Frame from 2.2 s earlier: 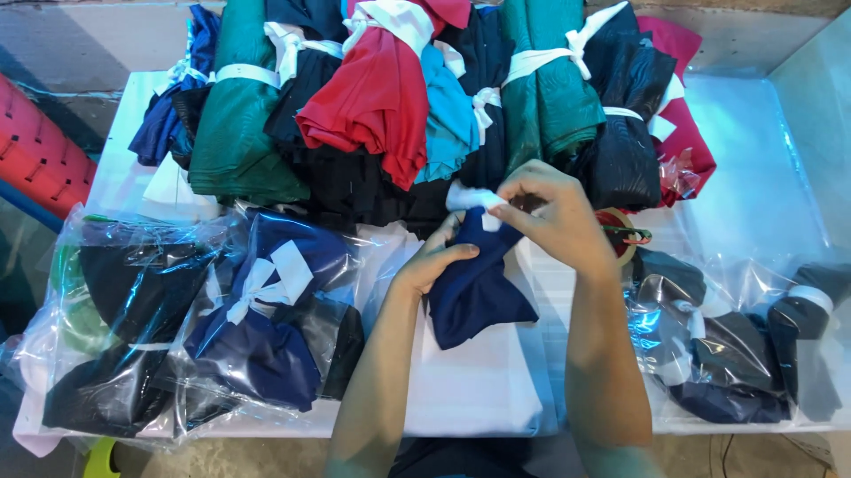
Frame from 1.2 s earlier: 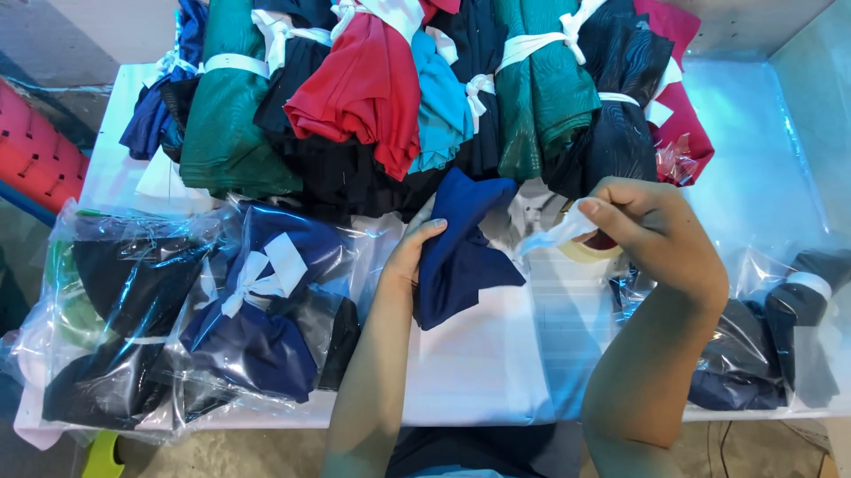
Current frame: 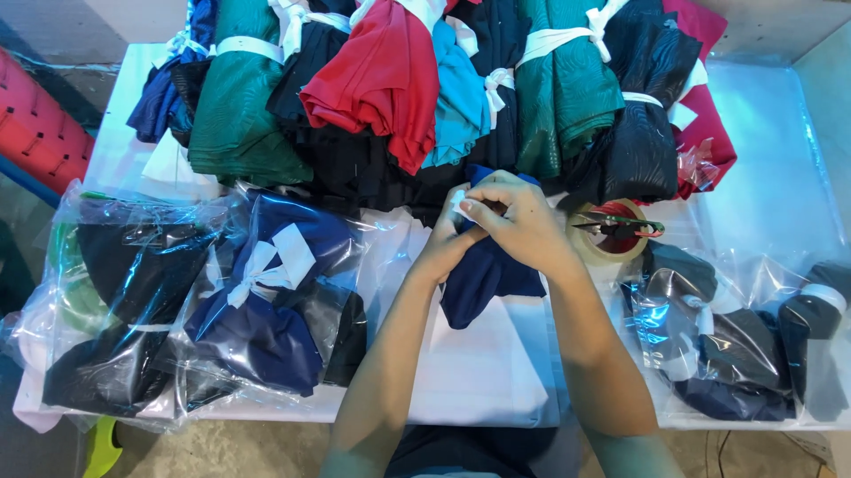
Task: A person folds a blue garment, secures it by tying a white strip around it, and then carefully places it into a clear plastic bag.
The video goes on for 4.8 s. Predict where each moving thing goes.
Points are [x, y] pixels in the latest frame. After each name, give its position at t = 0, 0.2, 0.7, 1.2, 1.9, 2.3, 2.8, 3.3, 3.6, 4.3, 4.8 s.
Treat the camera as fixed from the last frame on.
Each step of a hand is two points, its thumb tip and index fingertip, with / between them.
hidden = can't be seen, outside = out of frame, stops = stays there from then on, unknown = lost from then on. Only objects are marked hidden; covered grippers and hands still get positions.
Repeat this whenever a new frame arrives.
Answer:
navy blue garment: [485, 266] [484, 266] [477, 241] [466, 238] [468, 234] [480, 229] [494, 230] [506, 225] [505, 226] [498, 225] [499, 233]
white fabric strip: [460, 203] [448, 217] [466, 211] [453, 212] [457, 218] [468, 215] [475, 220] [477, 206] [483, 208] [491, 208] [482, 205]
left hand: [489, 217]/[480, 187] [488, 224]/[486, 194] [443, 206]/[455, 203] [435, 201]/[456, 192] [433, 202]/[452, 186] [453, 202]/[451, 176] [460, 202]/[473, 177] [446, 196]/[462, 195] [455, 195]/[440, 175] [508, 225]/[476, 186] [488, 199]/[468, 178]
right hand: [467, 199]/[458, 206] [461, 194]/[449, 201] [506, 190]/[506, 211] [474, 211]/[474, 217] [480, 193]/[491, 204] [494, 201]/[476, 198] [483, 198]/[482, 188] [509, 193]/[504, 172] [508, 188]/[501, 169] [505, 193]/[508, 191] [500, 208]/[500, 199]

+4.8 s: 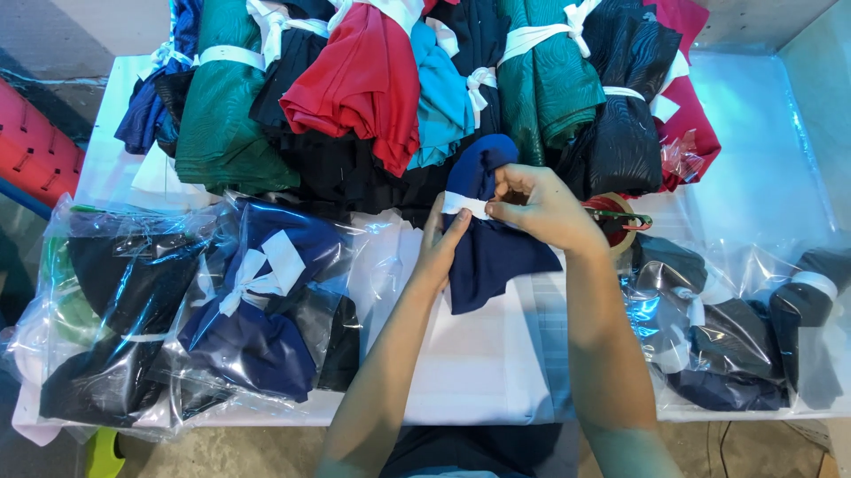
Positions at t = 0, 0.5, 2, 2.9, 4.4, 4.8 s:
navy blue garment: [485, 232] [479, 229] [482, 231] [431, 236] [459, 228] [451, 232]
white fabric strip: [467, 206] [459, 208] [490, 197] [450, 207] [469, 205] [461, 210]
left hand: [471, 200]/[453, 180] [479, 224]/[456, 190] [482, 237]/[476, 194] [455, 238]/[465, 209] [454, 209]/[435, 196] [458, 215]/[435, 192]
right hand: [484, 208]/[484, 199] [483, 207]/[473, 197] [512, 179]/[507, 189] [472, 185]/[465, 196] [484, 189]/[484, 207] [488, 185]/[483, 196]

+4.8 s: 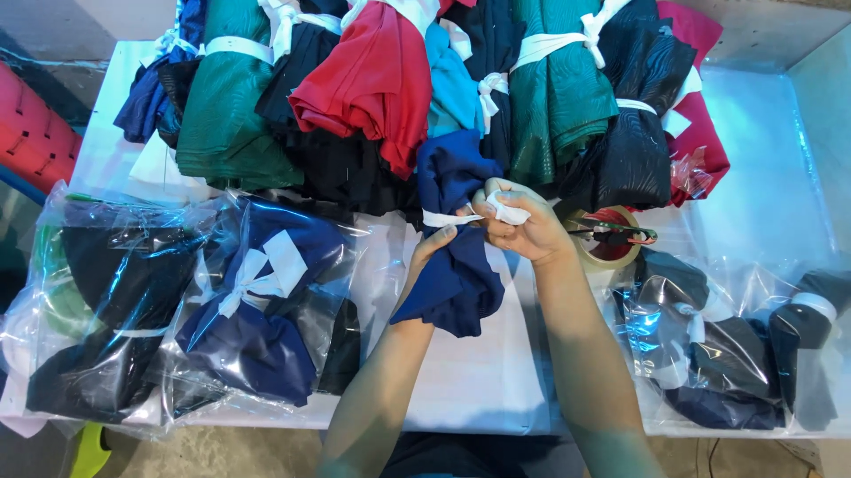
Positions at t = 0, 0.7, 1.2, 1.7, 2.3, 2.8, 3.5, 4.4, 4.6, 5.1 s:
navy blue garment: [455, 236] [466, 233] [474, 239] [483, 268] [490, 268] [494, 263] [486, 271] [487, 278] [490, 275] [473, 272]
white fabric strip: [468, 216] [472, 209] [486, 211] [494, 236] [490, 236] [466, 208] [476, 214] [489, 211] [482, 210] [471, 208]
left hand: [463, 220]/[440, 195] [452, 200]/[445, 180] [444, 193]/[439, 198] [471, 242]/[487, 213] [494, 233]/[493, 234] [469, 206]/[483, 211] [476, 217]/[478, 233] [496, 210]/[489, 242] [489, 198]/[488, 228] [467, 191]/[477, 207]
right hand: [497, 192]/[491, 203] [493, 183]/[498, 204] [484, 186]/[483, 199] [496, 217]/[489, 235] [497, 224]/[486, 240] [508, 217]/[502, 224] [499, 224]/[503, 235] [504, 207]/[495, 202] [506, 206]/[499, 207] [496, 213]/[487, 218]

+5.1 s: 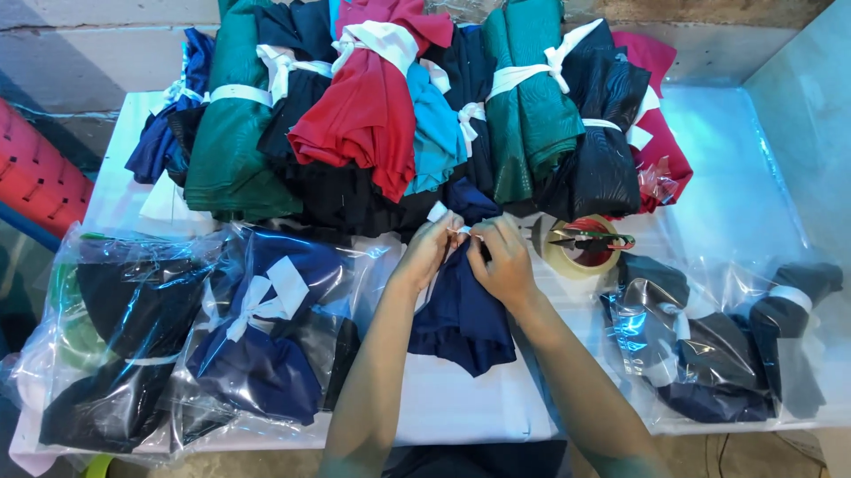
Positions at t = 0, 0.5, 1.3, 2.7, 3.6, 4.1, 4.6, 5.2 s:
white fabric strip: [456, 226] [452, 225] [470, 234] [466, 235] [467, 234] [466, 245] [461, 248] [468, 243]
left hand: [453, 211]/[463, 225] [462, 233]/[458, 229] [462, 228]/[463, 245] [470, 224]/[451, 240] [426, 215]/[429, 244] [419, 196]/[426, 234] [431, 209]/[438, 246] [478, 242]/[448, 250]
right hand: [479, 229]/[471, 234] [460, 243]/[450, 246] [480, 237]/[465, 226] [472, 232]/[472, 232] [503, 227]/[502, 228] [491, 228]/[479, 237] [489, 235]/[482, 246] [490, 232]/[478, 235]

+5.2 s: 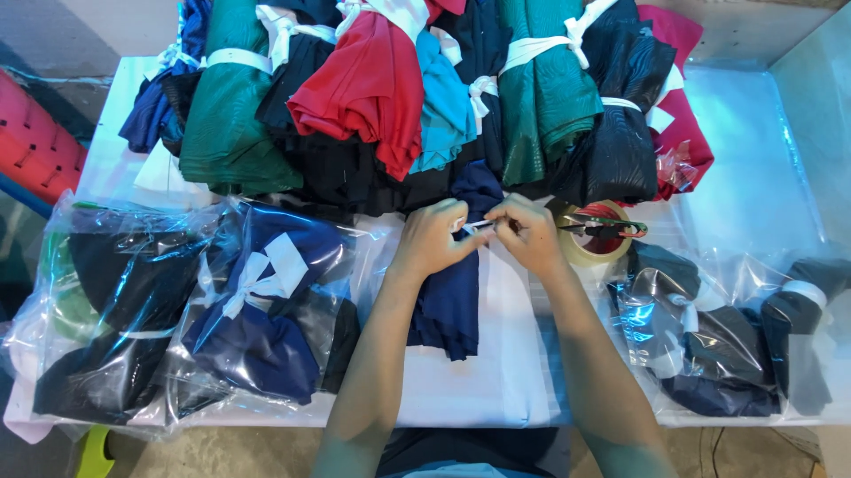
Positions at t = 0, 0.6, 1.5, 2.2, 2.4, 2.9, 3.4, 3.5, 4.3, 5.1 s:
navy blue garment: [456, 272] [446, 250] [461, 241] [467, 258] [469, 257] [472, 250] [479, 238] [476, 243] [473, 242] [464, 242]
white fabric strip: [476, 227] [465, 223] [463, 212] [473, 227] [480, 232] [488, 231] [488, 223] [481, 234] [476, 222] [470, 225]
left hand: [487, 226]/[455, 233] [460, 217]/[454, 207] [465, 239]/[451, 198] [468, 219]/[439, 243] [465, 226]/[446, 248] [465, 220]/[464, 216] [461, 195]/[449, 226] [453, 198]/[444, 232] [451, 183]/[451, 212] [424, 177]/[433, 207]
right hand: [499, 216]/[487, 219] [501, 214]/[496, 198] [492, 215]/[489, 185] [480, 228]/[492, 242] [488, 220]/[495, 238] [512, 224]/[524, 234] [527, 199]/[522, 206] [521, 199]/[513, 204] [512, 193]/[513, 204] [508, 196]/[508, 207]

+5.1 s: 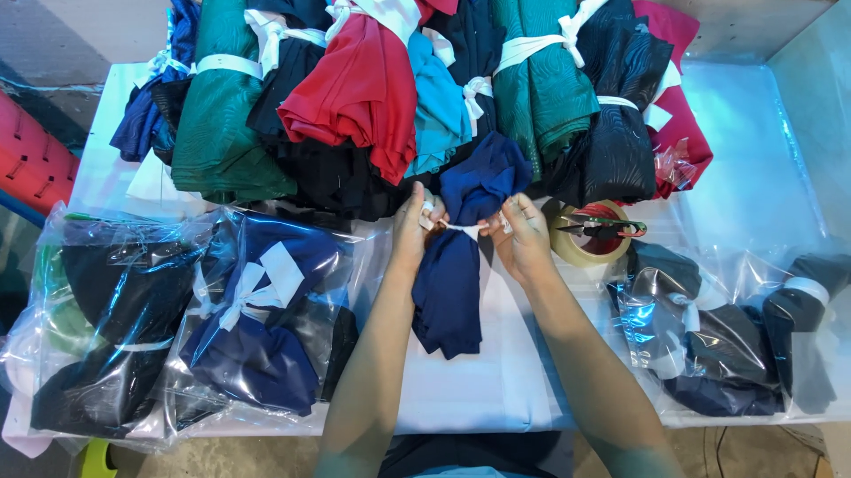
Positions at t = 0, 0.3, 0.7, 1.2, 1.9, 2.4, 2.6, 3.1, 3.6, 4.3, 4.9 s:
navy blue garment: [460, 247] [465, 252] [458, 269] [460, 277] [475, 279] [479, 278] [476, 281] [479, 279] [471, 280] stops
white fabric strip: [465, 230] [474, 224] [478, 220] [495, 203] [509, 210] [492, 204] [489, 205] [487, 225] [481, 231] [482, 227] [484, 217]
left hand: [419, 182]/[428, 212] [436, 190]/[448, 203] [468, 211]/[474, 201] [474, 205]/[487, 184] [481, 228]/[476, 218] [476, 215]/[488, 221] [472, 213]/[480, 221] [474, 215]/[476, 226] [474, 218]/[469, 232] [474, 212]/[469, 207] [475, 208]/[475, 187]
right hand: [504, 199]/[503, 210] [496, 200]/[501, 215] [466, 229]/[477, 210] [471, 216]/[480, 220] [481, 208]/[481, 209] [499, 227]/[496, 225] [493, 228]/[483, 224] [500, 231]/[494, 225] [493, 232]/[484, 240] [491, 224]/[494, 234] [481, 223]/[477, 233]

